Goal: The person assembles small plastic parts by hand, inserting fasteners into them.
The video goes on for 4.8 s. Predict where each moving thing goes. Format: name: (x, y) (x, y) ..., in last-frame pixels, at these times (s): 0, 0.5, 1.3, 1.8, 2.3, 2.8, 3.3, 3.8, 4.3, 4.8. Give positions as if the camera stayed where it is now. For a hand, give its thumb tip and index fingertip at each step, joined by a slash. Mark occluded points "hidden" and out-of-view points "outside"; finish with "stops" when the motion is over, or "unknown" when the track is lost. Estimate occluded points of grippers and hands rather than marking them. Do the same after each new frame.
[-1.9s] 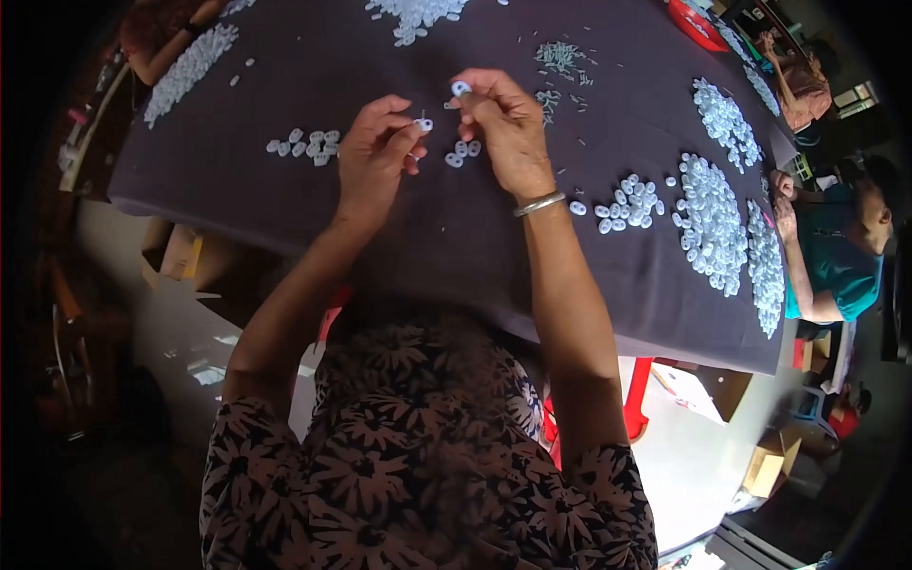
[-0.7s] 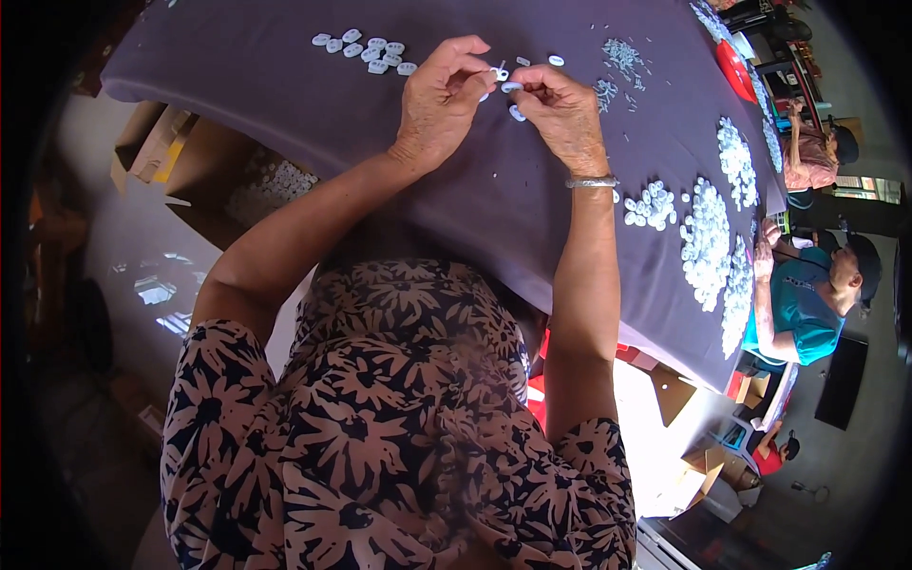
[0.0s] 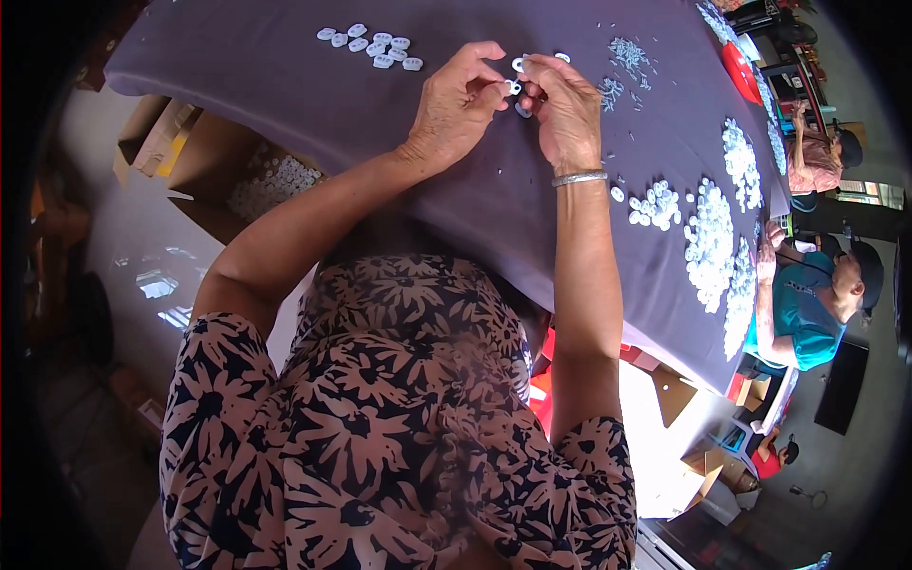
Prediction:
small white plastic insert: (513, 87) (510, 85) (500, 81) (504, 81) (502, 81) (493, 77) (499, 87) (499, 94) hidden hidden
white oval two-hole shell: (520, 64) (514, 64) (499, 69) (503, 71) (501, 71) (499, 71) (501, 85) (500, 94) hidden hidden
left hand: (504, 86)/(501, 56) (502, 84)/(501, 60) (492, 78)/(492, 56) (490, 75)/(490, 56) (496, 75)/(501, 59) (488, 65)/(492, 59) (494, 77)/(499, 61) (492, 80)/(502, 56) (485, 85)/(499, 62) (459, 39)/(468, 37)
right hand: (531, 65)/(527, 60) (525, 65)/(523, 62) (511, 69)/(506, 66) (514, 71)/(508, 68) (512, 73)/(506, 69) (498, 81)/(499, 69) (481, 95)/(501, 79) (476, 101)/(503, 98) (464, 94)/(492, 105) (602, 59)/(588, 78)

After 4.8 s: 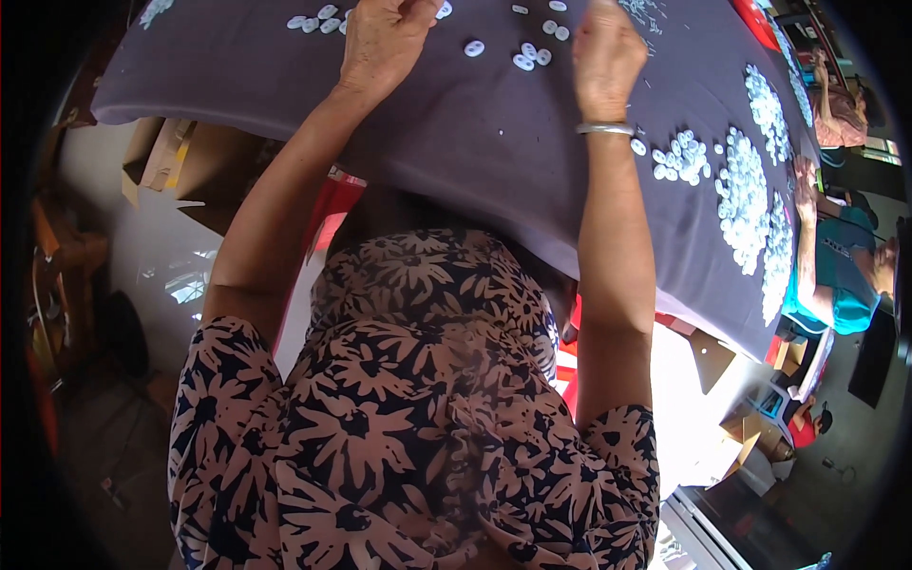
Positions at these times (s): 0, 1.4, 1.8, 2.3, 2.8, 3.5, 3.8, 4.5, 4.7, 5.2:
small white plastic insert: (520, 9) hidden (506, 31) (506, 49) (520, 56) (495, 35) (493, 40) (510, 55) stops
left hand: outside (477, 44)/(486, 26) (491, 34)/(487, 1) (501, 51)/(503, 18) (510, 53)/(521, 21) (484, 34)/(478, 4) (488, 42)/(489, 17) (504, 57)/(512, 34) (509, 66)/(514, 35) (513, 59)/(511, 28)
right hand: outside/(583, 20) (529, 11)/(525, 2) (516, 37)/(506, 25) (518, 58)/(512, 47) (528, 59)/(505, 42) (508, 37)/(500, 35) (505, 38)/(498, 36) (621, 77)/(622, 70) (620, 103)/(623, 94) (581, 50)/(576, 45)

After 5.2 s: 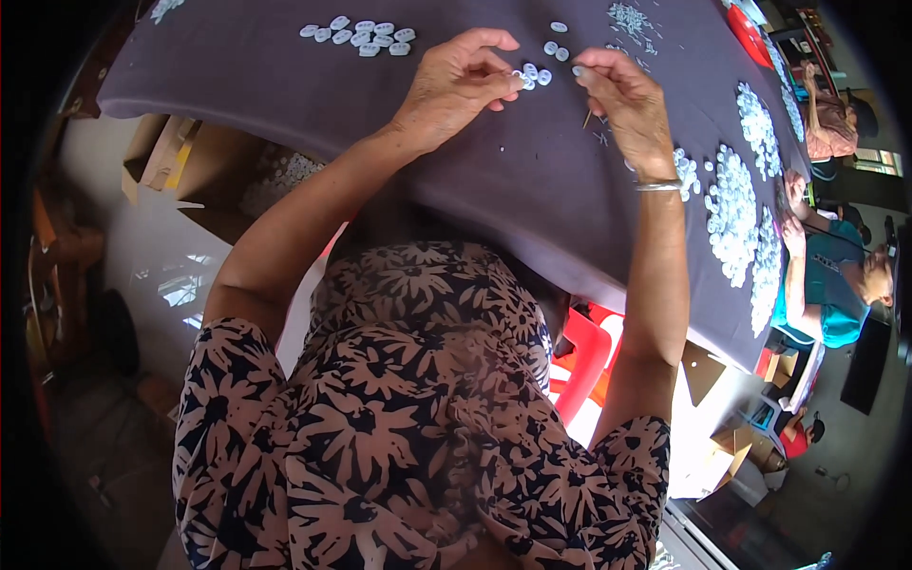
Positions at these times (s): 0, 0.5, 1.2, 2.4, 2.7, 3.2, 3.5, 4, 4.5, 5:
small white plastic insert: (519, 77) (517, 70) (518, 74) (506, 68) (489, 44) (478, 39) (489, 46) (515, 68) stops
white oval two-hole shell: (500, 86) (500, 86) (500, 86) (500, 86) (500, 86) (496, 86) (498, 76) (527, 51) (524, 57) (516, 63)
tiny metal spring: hidden hidden (526, 76) (511, 60) (494, 34) (481, 28) (493, 37) (518, 59) (519, 65) hidden
left hand: (521, 80)/(521, 50) (514, 73)/(514, 42) (515, 76)/(514, 43) (503, 68)/(497, 42) (485, 47)/(475, 19) (475, 42)/(463, 15) (485, 49)/(474, 17) (509, 68)/(500, 35) (513, 73)/(503, 40) (513, 76)/(504, 42)
right hand: (585, 73)/(580, 69) (534, 55)/(527, 49) (528, 61)/(520, 53) (533, 51)/(524, 47) (544, 59)/(539, 57) (512, 88)/(501, 77) (512, 79)/(503, 67) (536, 49)/(529, 40) (532, 52)/(525, 44) (525, 60)/(518, 53)

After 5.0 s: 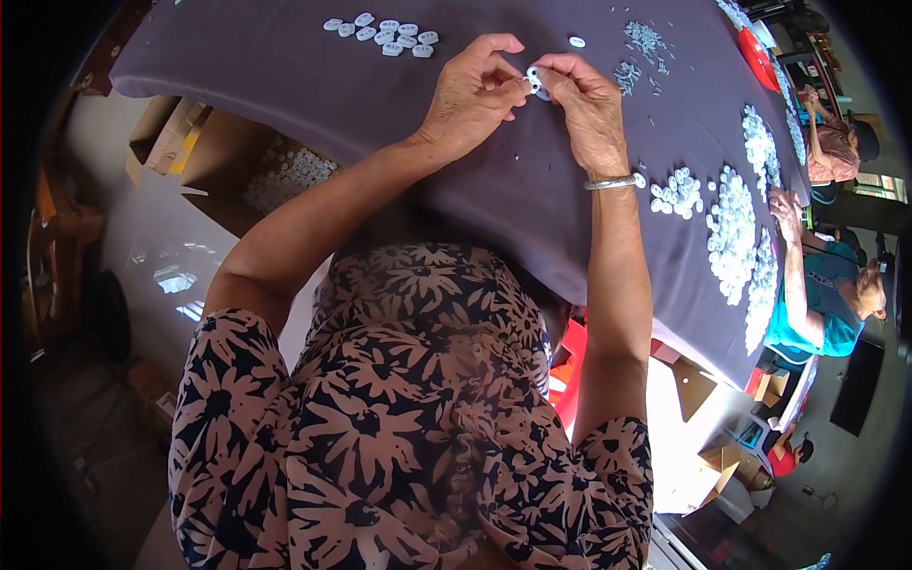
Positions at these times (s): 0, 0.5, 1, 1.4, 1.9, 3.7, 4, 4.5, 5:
small white plastic insert: (533, 85) (527, 85) (534, 81) (532, 83) (537, 86) (524, 99) (521, 96) (527, 95) (521, 104)
white oval two-hole shell: (534, 74) (529, 73) (536, 73) (539, 75) (541, 80) (529, 92) (530, 88) (531, 93) (523, 103)
left hand: (529, 86)/(523, 52) (523, 82)/(518, 49) (524, 79)/(531, 54) (521, 68)/(534, 49) (522, 86)/(532, 46) (519, 88)/(516, 55) (525, 85)/(523, 62) (521, 85)/(527, 64) (521, 94)/(538, 70)
right hand: (542, 72)/(536, 64) (535, 76)/(529, 70) (527, 94)/(531, 69) (535, 93)/(535, 69) (536, 96)/(534, 69) (539, 93)/(531, 89) (528, 96)/(530, 85) (510, 104)/(531, 87) (504, 113)/(530, 107)

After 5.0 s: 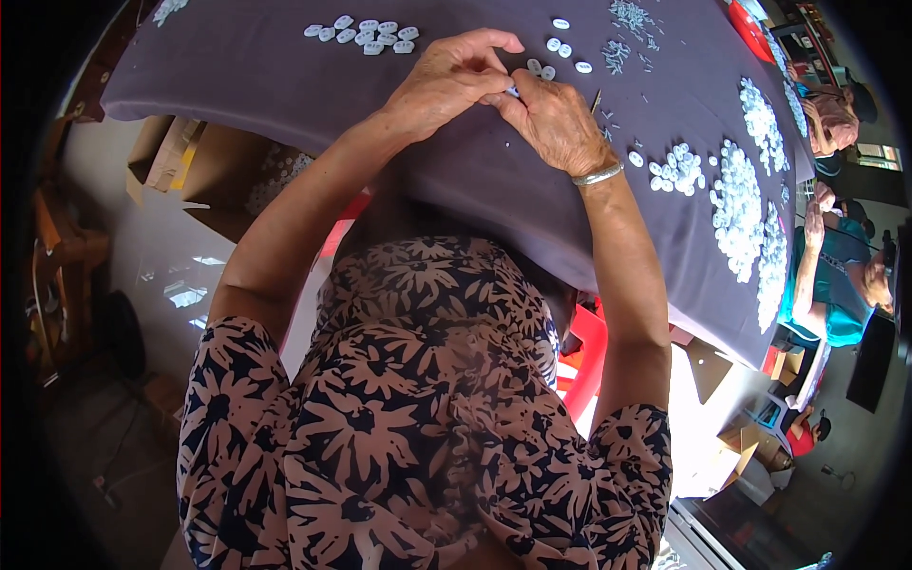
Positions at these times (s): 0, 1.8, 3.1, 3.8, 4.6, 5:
left hand: (509, 81)/(525, 55) (495, 35)/(491, 28) (488, 25)/(479, 69) (500, 33)/(487, 73) (507, 56)/(486, 85) (504, 67)/(482, 91)
right hand: (495, 102)/(521, 93) (744, 115)/(723, 150) (608, 107)/(612, 100) (600, 103)/(601, 98) (538, 96)/(555, 78) (552, 85)/(571, 67)

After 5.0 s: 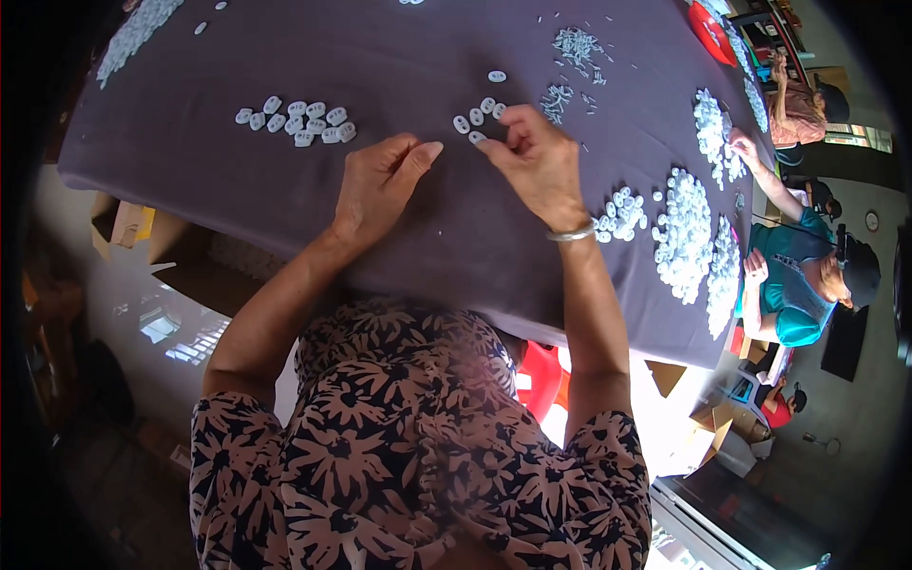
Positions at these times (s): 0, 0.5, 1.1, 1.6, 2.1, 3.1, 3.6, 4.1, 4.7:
left hand: (434, 147)/(414, 171) (421, 151)/(412, 177) (421, 147)/(410, 177) (424, 150)/(410, 179) (438, 157)/(424, 174) (438, 170)/(427, 188) (442, 168)/(427, 186) (443, 170)/(429, 187) (446, 180)/(433, 192)
right hand: (487, 147)/(506, 125) (435, 135)/(474, 96) (427, 138)/(441, 144) (556, 135)/(565, 142) (651, 177)/(659, 181) (506, 132)/(496, 106) (504, 102)/(496, 80) (654, 194)/(653, 187) outside

